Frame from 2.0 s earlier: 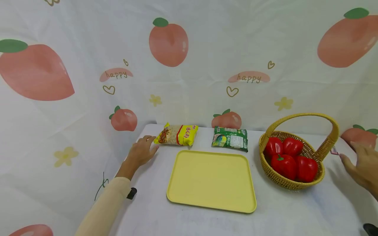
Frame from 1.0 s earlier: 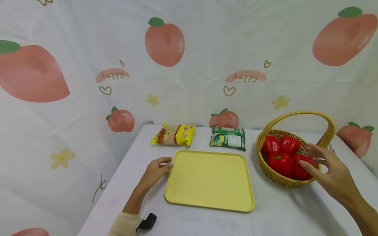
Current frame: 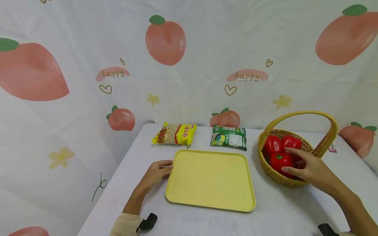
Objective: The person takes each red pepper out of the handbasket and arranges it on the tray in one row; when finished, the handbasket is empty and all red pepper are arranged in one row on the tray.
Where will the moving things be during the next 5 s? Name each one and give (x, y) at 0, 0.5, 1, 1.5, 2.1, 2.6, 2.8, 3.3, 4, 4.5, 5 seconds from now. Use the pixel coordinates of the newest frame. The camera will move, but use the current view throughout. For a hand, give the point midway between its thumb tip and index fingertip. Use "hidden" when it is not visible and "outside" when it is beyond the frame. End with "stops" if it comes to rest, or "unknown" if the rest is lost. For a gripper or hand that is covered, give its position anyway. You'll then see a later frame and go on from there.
red bell pepper: (282, 164) (282, 164) (285, 161) (281, 157) (255, 158) (233, 158) (225, 158) (207, 158) (193, 157) (190, 157) (189, 157)
right hand: (284, 160) (282, 163) (286, 158) (284, 156) (256, 158) (232, 158) (224, 157) (206, 156) (192, 155) (188, 155) (188, 156)

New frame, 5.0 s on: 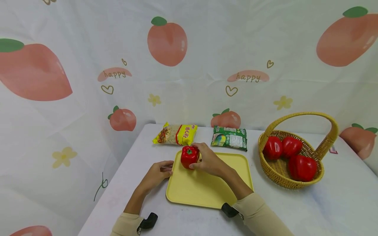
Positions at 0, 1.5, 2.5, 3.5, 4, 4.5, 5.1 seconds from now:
right hand: (189, 156) (192, 154) (256, 155) (300, 155) (306, 155) (304, 159) (302, 162)

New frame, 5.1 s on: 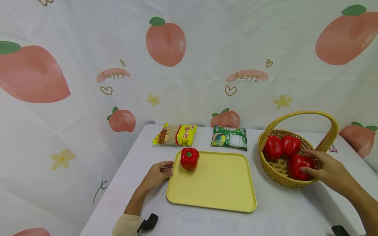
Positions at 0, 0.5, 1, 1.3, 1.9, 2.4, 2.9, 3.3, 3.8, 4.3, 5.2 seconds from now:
red bell pepper: (302, 167) (300, 168) (298, 167) (297, 166) (301, 162) (281, 158) (254, 155) (237, 150) (225, 148) (221, 153) (219, 157)
right hand: (302, 161) (301, 164) (296, 166) (298, 163) (300, 159) (280, 160) (252, 156) (236, 149) (222, 147) (217, 152) (216, 156)

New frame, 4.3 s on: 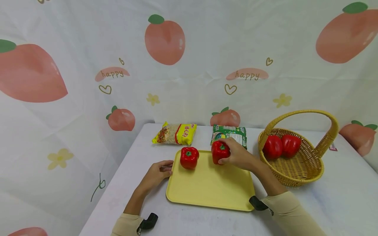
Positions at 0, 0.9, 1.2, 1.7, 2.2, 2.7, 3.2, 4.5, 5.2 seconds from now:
right hand: (217, 152) (215, 155) (215, 156) (216, 155) (219, 152) (234, 154) (270, 161) (287, 133) (277, 131)

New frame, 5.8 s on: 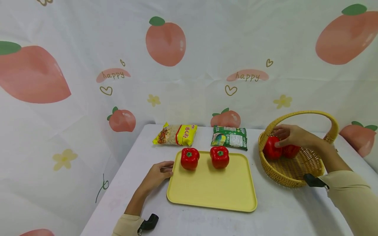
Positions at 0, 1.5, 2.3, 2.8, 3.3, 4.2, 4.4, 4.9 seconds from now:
red bell pepper: (272, 147) (273, 153) (279, 150) (289, 152) (279, 161) (226, 173) (218, 175) (200, 180)
right hand: (273, 137) (272, 148) (276, 146) (286, 150) (276, 160) (222, 174) (214, 176) (196, 181)

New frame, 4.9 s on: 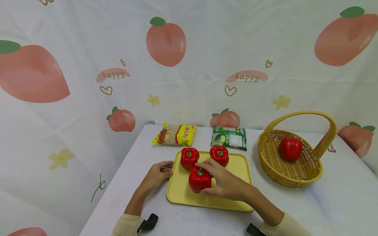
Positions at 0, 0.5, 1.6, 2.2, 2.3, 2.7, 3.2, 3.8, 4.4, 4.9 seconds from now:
red bell pepper: (200, 180) (190, 183) (187, 186) stops
right hand: (196, 180) (187, 184) (183, 188) (184, 188) (184, 188) (183, 189) (187, 183) (215, 161) (256, 144) (275, 142)

